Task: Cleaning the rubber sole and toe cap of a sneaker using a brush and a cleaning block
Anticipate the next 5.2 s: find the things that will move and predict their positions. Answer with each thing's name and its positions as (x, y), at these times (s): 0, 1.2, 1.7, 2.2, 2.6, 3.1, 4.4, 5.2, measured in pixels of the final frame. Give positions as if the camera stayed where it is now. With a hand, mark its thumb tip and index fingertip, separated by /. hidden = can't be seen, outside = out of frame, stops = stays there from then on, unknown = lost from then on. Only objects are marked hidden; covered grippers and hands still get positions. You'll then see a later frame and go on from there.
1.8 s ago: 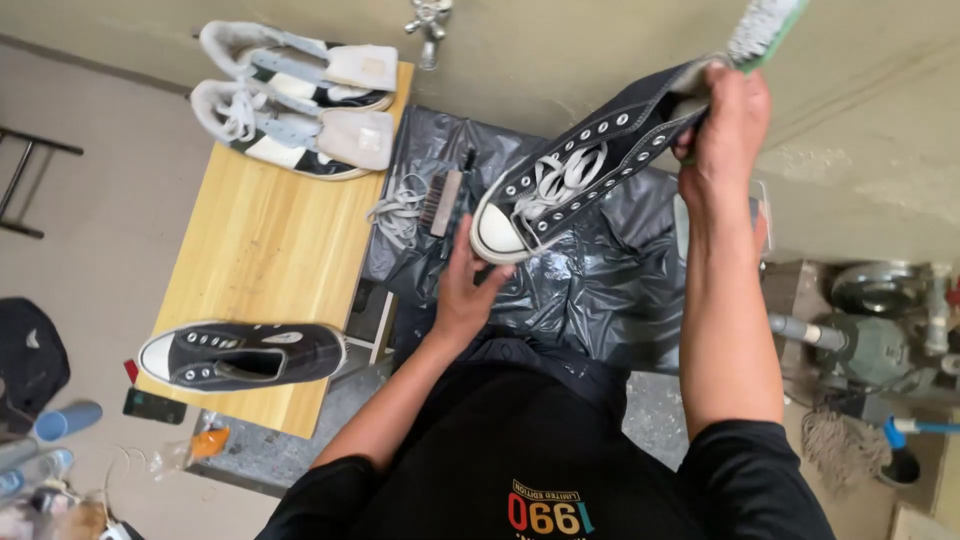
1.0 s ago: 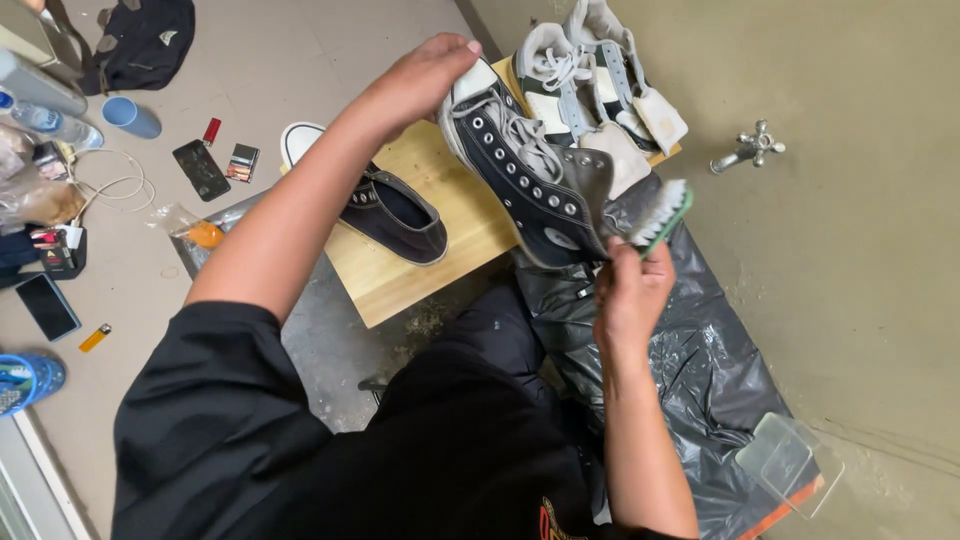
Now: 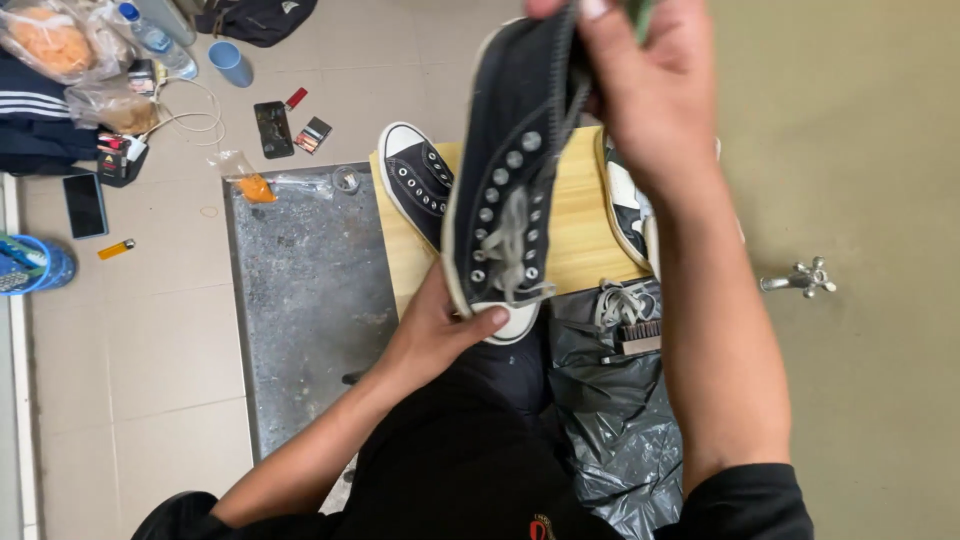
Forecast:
black high-top sneaker with laces: (510, 172) (443, 211) (448, 206) (445, 210) (448, 210) (426, 191) stops
black high-top sneaker without laces: (420, 183) (540, 211) (551, 206) (555, 207) (559, 207) (621, 302) (727, 469) (727, 469)
green brush with white bristles: (642, 18) (609, 221) (618, 230) (615, 257) (623, 260) (789, 319) outside outside
left hand: (507, 314)/(488, 245) (444, 283)/(437, 271) (461, 272)/(441, 271) (467, 278)/(429, 307) (472, 296)/(426, 306) (572, 301)/(607, 207) (700, 468)/(690, 442) (744, 418)/(745, 413)
right hand: outside (600, 246)/(613, 259) (602, 249)/(616, 268) (591, 264)/(628, 252) (594, 258)/(624, 242) (737, 311)/(756, 297) outside outside

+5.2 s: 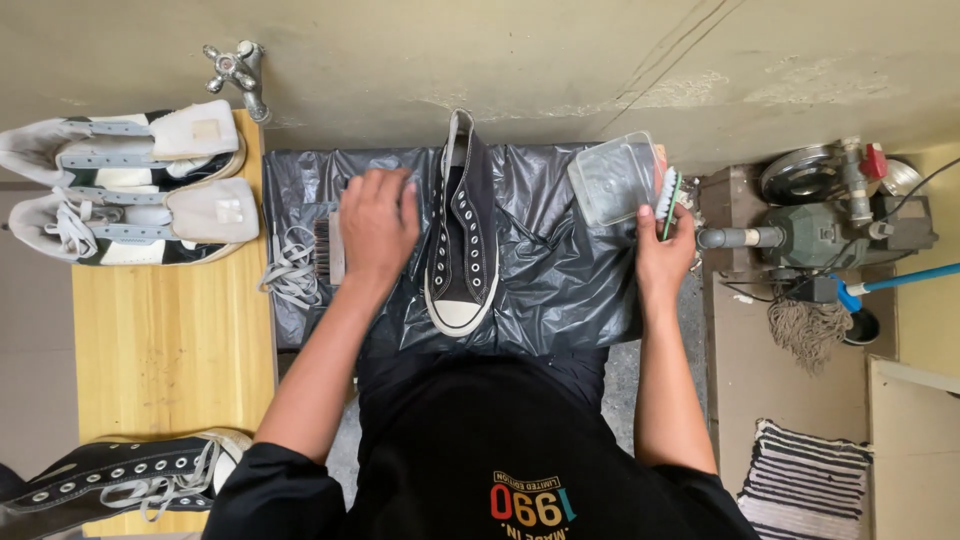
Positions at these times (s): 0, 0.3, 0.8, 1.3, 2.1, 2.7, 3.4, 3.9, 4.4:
green brush with white bristles: (667, 202) (664, 177) (746, 182) (701, 216) (352, 183) (257, 210) (294, 234) stops
wooden block brush with dark bristles: (330, 247) (330, 247) (330, 247) (330, 247) (330, 247) (330, 247) (330, 247) (341, 227) (450, 304)
clear plastic container: (615, 180) (610, 177) (673, 176) (641, 213) (634, 224) stops
left hand: (411, 188)/(410, 180) (559, 219)/(553, 208) (587, 197)/(586, 196) (593, 163)/(594, 163) (280, 295)/(261, 284) (294, 291)/(278, 282) (341, 246)/(319, 233) (354, 233)/(330, 222) (474, 321)/(438, 298)
right hand: (647, 208)/(667, 205) (645, 200)/(658, 181) (708, 211)/(719, 189) (672, 243)/(684, 223) (393, 222)/(365, 194) (266, 240)/(280, 191) (380, 362)/(358, 346) (467, 356)/(445, 338) (437, 354)/(445, 284)

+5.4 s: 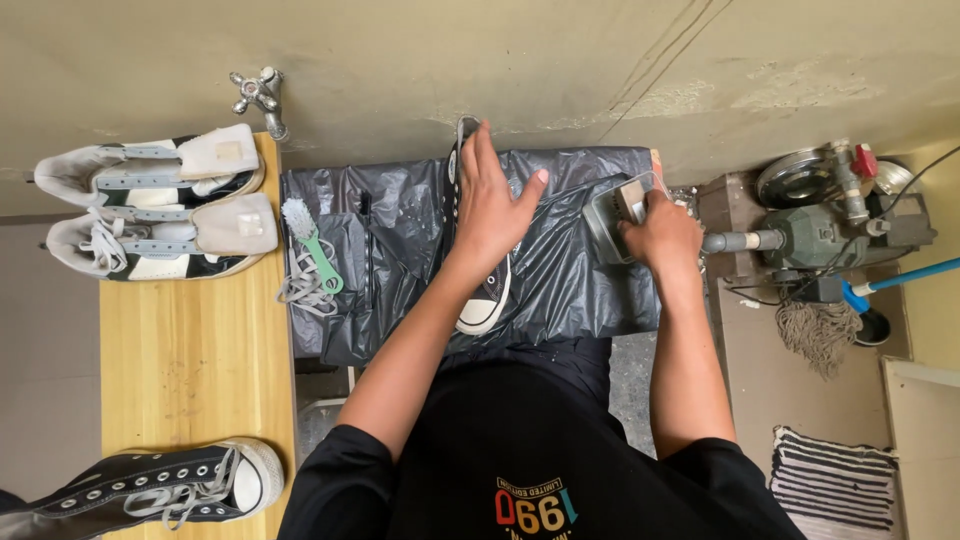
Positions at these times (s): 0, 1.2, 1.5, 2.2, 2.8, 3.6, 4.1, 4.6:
black high-top sneaker without laces: (477, 240) (460, 222) (441, 208) (428, 186) (457, 218) (472, 247) (479, 242) (501, 234)
wooden block brush with dark bristles: (630, 202) (629, 210) (643, 205) (553, 268) (590, 177) (555, 172) (498, 187) (350, 298)
left hand: (541, 179)/(488, 127) (462, 181)/(447, 185) (415, 175)/(419, 188) (383, 195)/(403, 178) (457, 239)/(473, 225) (530, 312)/(545, 328) (452, 272)/(402, 224) (429, 271)/(409, 247)
right hand: (626, 227)/(646, 210) (625, 237)/(632, 215) (638, 229)/(657, 206) (581, 241)/(562, 237) (602, 156)/(596, 151) (577, 151)/(574, 138) (556, 184)/(557, 139) (377, 287)/(396, 255)

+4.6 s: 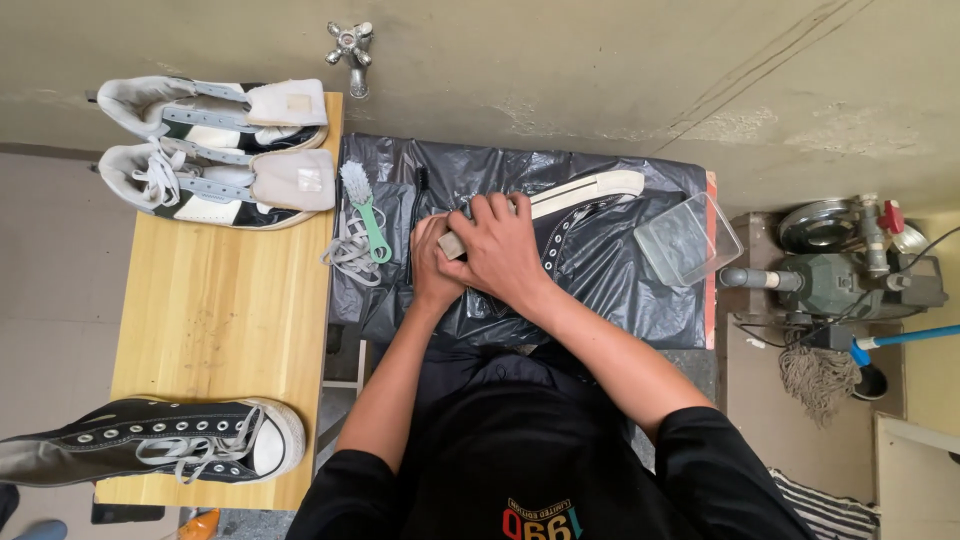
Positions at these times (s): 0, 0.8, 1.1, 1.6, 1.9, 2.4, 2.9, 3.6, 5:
black high-top sneaker without laces: (552, 225) (511, 249) (547, 227) (526, 244) (529, 246) (527, 242) (539, 226) (533, 231) (526, 232)
wooden block brush with dark bristles: (468, 235) (561, 191) (462, 252) (606, 177) (512, 219) (585, 183) (498, 225) (637, 157) (598, 162)
left hand: (475, 250)/(460, 224) (498, 261)/(471, 217) (478, 257)/(461, 234) (498, 264)/(472, 221) (498, 261)/(477, 221) (500, 259)/(474, 220) (485, 247)/(470, 220) (500, 257)/(474, 217) (501, 256)/(470, 211)
right hand: (434, 254)/(458, 225) (531, 195)/(556, 182) (429, 259)/(452, 246) (575, 181)/(598, 169) (482, 225)/(510, 210) (557, 183)/(583, 175) (471, 229)/(488, 196) (607, 153)/(621, 150) (569, 161)/(584, 146)

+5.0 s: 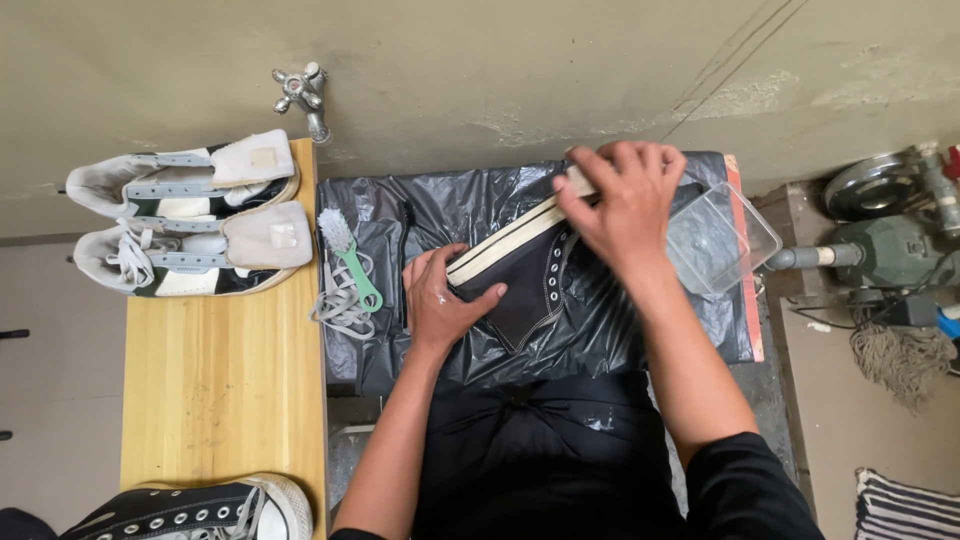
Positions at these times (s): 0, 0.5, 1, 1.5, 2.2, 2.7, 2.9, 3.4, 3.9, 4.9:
black high-top sneaker without laces: (528, 261) (555, 239) (533, 263) (548, 244) (529, 265) (556, 234) (529, 267) (535, 257) (552, 232) (540, 240)
wooden block brush with dark bristles: (593, 175) (481, 258) (610, 168) (463, 263) (627, 167) (494, 254) (578, 196) (643, 161) (500, 245) (466, 268)
left hand: (502, 293)/(462, 248) (484, 277)/(461, 255) (503, 291)/(466, 254) (492, 283)/(466, 255) (503, 293)/(467, 251) (483, 287)/(465, 260) (503, 289)/(470, 255) (504, 292)/(470, 259) (477, 283)/(462, 260) (482, 281)/(454, 260)
right hand: (559, 179)/(573, 159) (437, 282)/(449, 266) (579, 170)/(586, 154) (417, 301)/(428, 289) (591, 169)/(598, 150) (448, 288)/(457, 270) (544, 203)/(550, 187) (612, 162)/(616, 143) (455, 280)/(462, 265) (427, 304)/(437, 296)

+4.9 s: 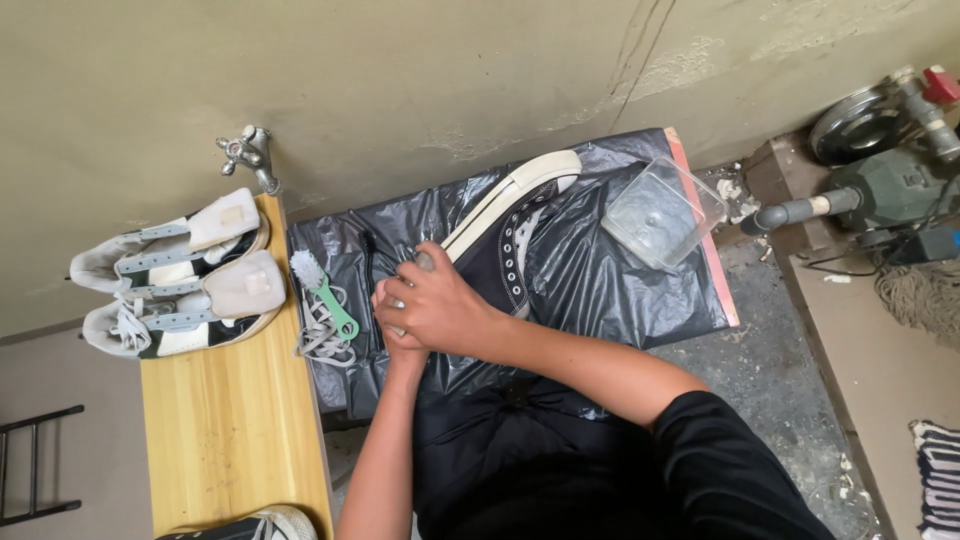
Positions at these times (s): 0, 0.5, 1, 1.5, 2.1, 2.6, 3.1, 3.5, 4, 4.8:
black high-top sneaker without laces: (495, 243) (481, 263) (479, 264) (493, 254) (469, 270) (488, 249) (475, 266) (491, 248) (469, 264) (497, 238)
wooden block brush with dark bristles: (413, 282) (513, 165) (522, 153) (452, 242) (540, 151) (434, 272) (552, 154) (407, 284) (522, 161) (416, 277)
right hand: (378, 322)/(389, 313) (481, 178)/(487, 162) (488, 163)/(493, 145) (418, 270)/(420, 256) (514, 158)/(512, 141) (403, 299)/(408, 288) (527, 162)/(529, 147) (365, 324)/(374, 314) (496, 171)/(496, 152) (375, 322)/(388, 308)

